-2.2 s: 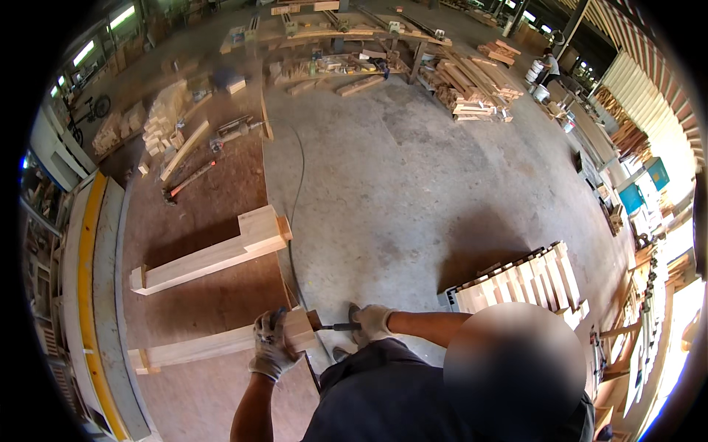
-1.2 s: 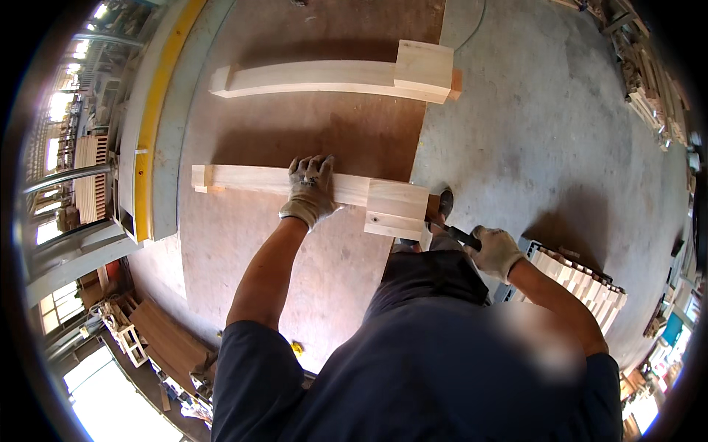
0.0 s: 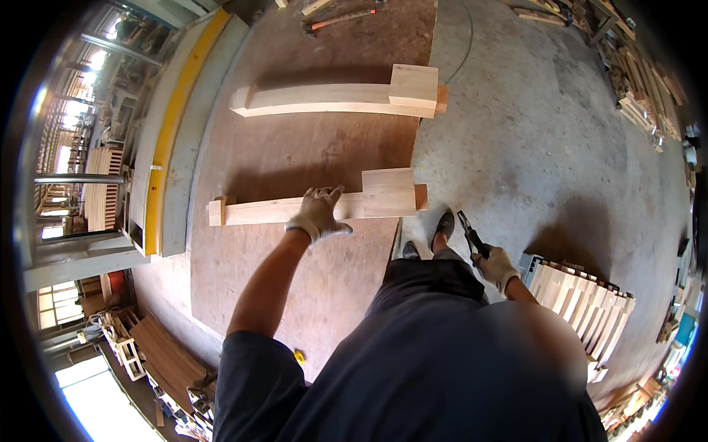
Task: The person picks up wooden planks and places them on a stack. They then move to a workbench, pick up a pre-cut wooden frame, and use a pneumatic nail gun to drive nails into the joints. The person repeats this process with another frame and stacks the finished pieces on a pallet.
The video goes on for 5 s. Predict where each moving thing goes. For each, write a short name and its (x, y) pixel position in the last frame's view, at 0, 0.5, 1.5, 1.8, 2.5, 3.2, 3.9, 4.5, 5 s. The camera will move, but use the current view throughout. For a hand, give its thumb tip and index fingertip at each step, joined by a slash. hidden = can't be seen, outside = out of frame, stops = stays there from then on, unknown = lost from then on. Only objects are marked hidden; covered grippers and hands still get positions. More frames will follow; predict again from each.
curved wooden beam with block ends: (316, 207) (314, 213) (313, 192) stops
black-handled metal pliers: (472, 235) (464, 236) (453, 188) (449, 184) (454, 201) (465, 201) (445, 199) (443, 202) (432, 218)
left hand: (349, 227)/(341, 187) (343, 229)/(347, 195) (354, 178)/(342, 178) (356, 178)/(342, 179) (355, 179)/(343, 184) (356, 175)/(343, 178) (347, 179)/(338, 182) stops
right hand: (474, 255)/(478, 253) (467, 252)/(469, 241) (477, 199)/(479, 194) (473, 194)/(481, 191) (456, 217)/(459, 217) (479, 212)/(485, 208) (466, 210)/(474, 206) (459, 217)/(467, 209) (434, 236)/(435, 234)

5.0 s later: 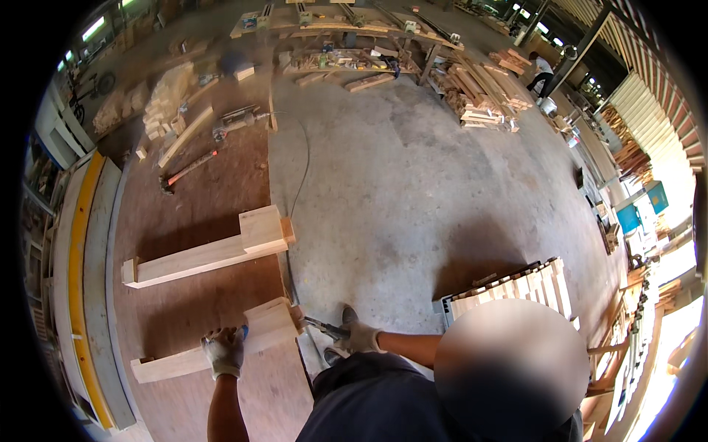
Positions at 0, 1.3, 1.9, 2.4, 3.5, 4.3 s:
curved wooden beam with block ends: (221, 352) (221, 344) (192, 358) (158, 308) (243, 352) (219, 342)
black-handled metal pliers: (330, 329) (424, 337) (429, 342) (418, 330) (401, 321) (350, 312)
left hand: (243, 331)/(236, 333) (175, 357)/(185, 342) (148, 368)/(149, 350) (166, 344)/(152, 312) (254, 357)/(246, 338) (253, 342)/(233, 314)
right hand: (338, 343)/(339, 341) (424, 351)/(434, 350) (431, 355)/(438, 354) (420, 344)/(428, 346) (401, 333)/(409, 336) (361, 325)/(368, 318)

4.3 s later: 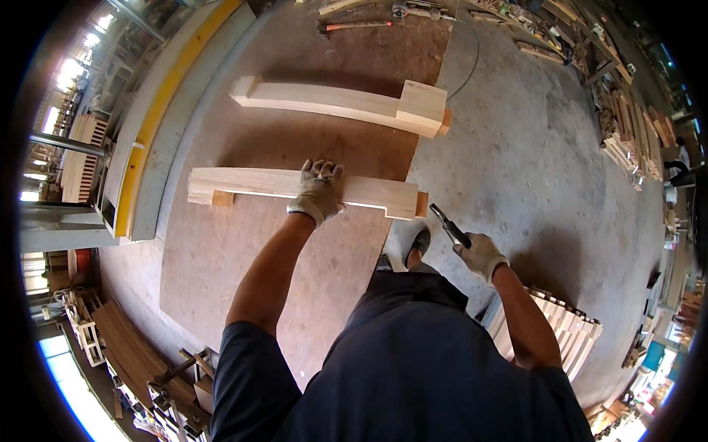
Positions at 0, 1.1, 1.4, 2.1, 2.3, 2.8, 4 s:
black-handled metal pliers: (452, 229) (445, 219) (441, 211) (435, 206) (437, 208) (437, 225) (439, 220)
left hand: (342, 203)/(341, 166) (351, 206)/(349, 173) stops
right hand: (456, 247)/(463, 246) (455, 235)/(463, 232) (463, 225)/(467, 222) (452, 219)/(463, 215) (450, 219)/(463, 215) (439, 238)/(441, 237) (461, 231)/(466, 228)

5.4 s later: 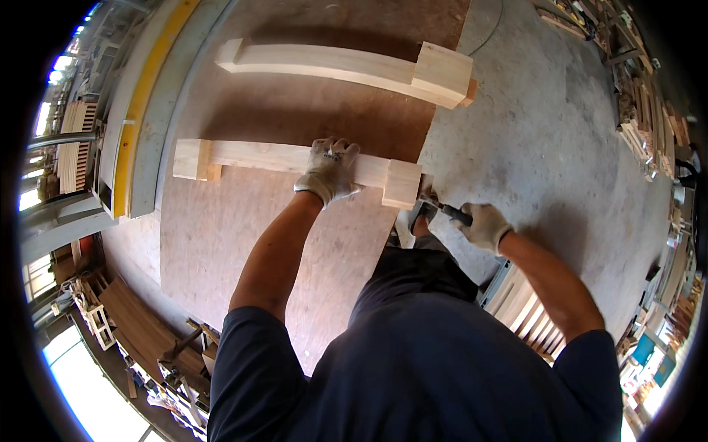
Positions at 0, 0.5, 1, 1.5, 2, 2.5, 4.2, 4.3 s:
left hand: (359, 183)/(356, 150) (358, 186)/(355, 150) (359, 190)/(356, 145) (365, 172)/(355, 160) (371, 161)/(351, 158) stops
right hand: (456, 221)/(466, 217) (458, 231)/(460, 232) (456, 235)/(459, 231) (461, 236)/(466, 230) (467, 217)/(476, 213) (458, 217)/(467, 213) (458, 227)/(471, 225) (455, 227)/(467, 226)

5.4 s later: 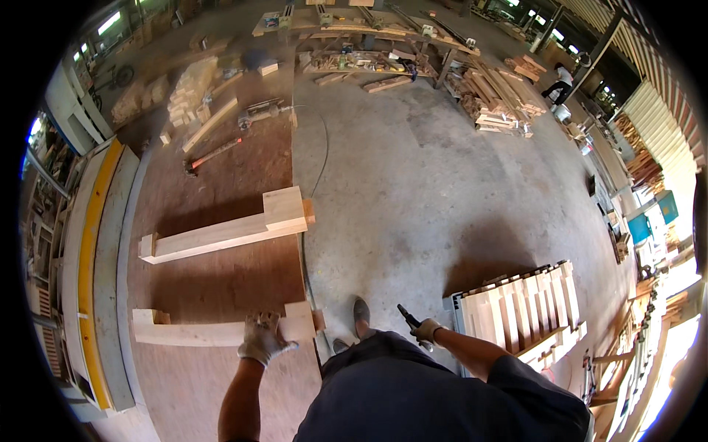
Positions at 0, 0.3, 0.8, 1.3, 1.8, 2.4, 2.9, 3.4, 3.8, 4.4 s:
curved wooden beam with block ends: (228, 334) (229, 344) (225, 342) (247, 342) (349, 368) (409, 377) (462, 360) (487, 352) (517, 326) (544, 334)
black-handled metal pliers: (412, 322) (366, 298) (256, 283) (248, 258) (248, 258) (248, 258) (248, 258) hidden hidden hidden
left hand: (294, 344)/(279, 315) (299, 356)/(281, 325) (204, 336)/(209, 332) (211, 336)/(225, 322) (294, 374)/(314, 363) (368, 362)/(376, 351) (459, 318)/(458, 320) (498, 308)/(488, 314) (538, 299)/(529, 297) (546, 342)/(561, 331)
right hand: (409, 332)/(418, 335) (372, 311)/(381, 311) (277, 297)/(283, 281) (335, 328)/(343, 332) (447, 318)/(436, 326) (487, 376)/(471, 383) (492, 420)/(480, 416) (490, 433)/(480, 427) (502, 403)/(493, 400) (548, 377)/(543, 369)

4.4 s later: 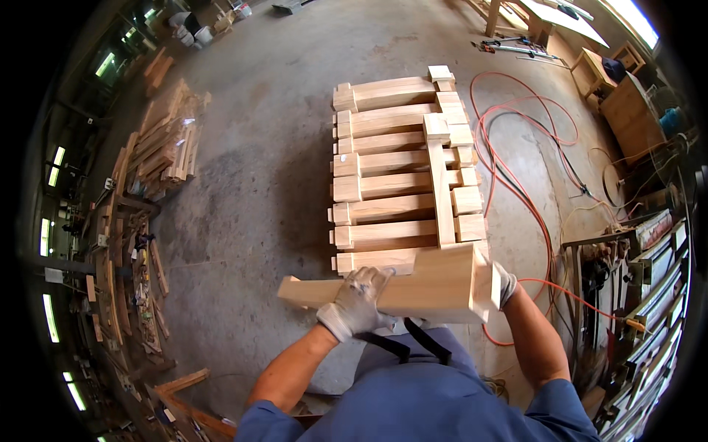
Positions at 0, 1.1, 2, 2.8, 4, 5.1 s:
curved wooden beam with block ends: (387, 294) (382, 240) (377, 199) (368, 202) (370, 190) (369, 195)
left hand: (396, 311)/(390, 271) (398, 270)/(412, 260) (360, 381)/(350, 377) (357, 375)/(355, 373) (360, 378)/(359, 376) (363, 373)/(363, 372)
right hand: (477, 260)/(458, 264) (406, 283)/(403, 279) (376, 236)/(390, 230) (371, 263)/(383, 240) (385, 253)/(376, 233) (384, 266)/(374, 240)

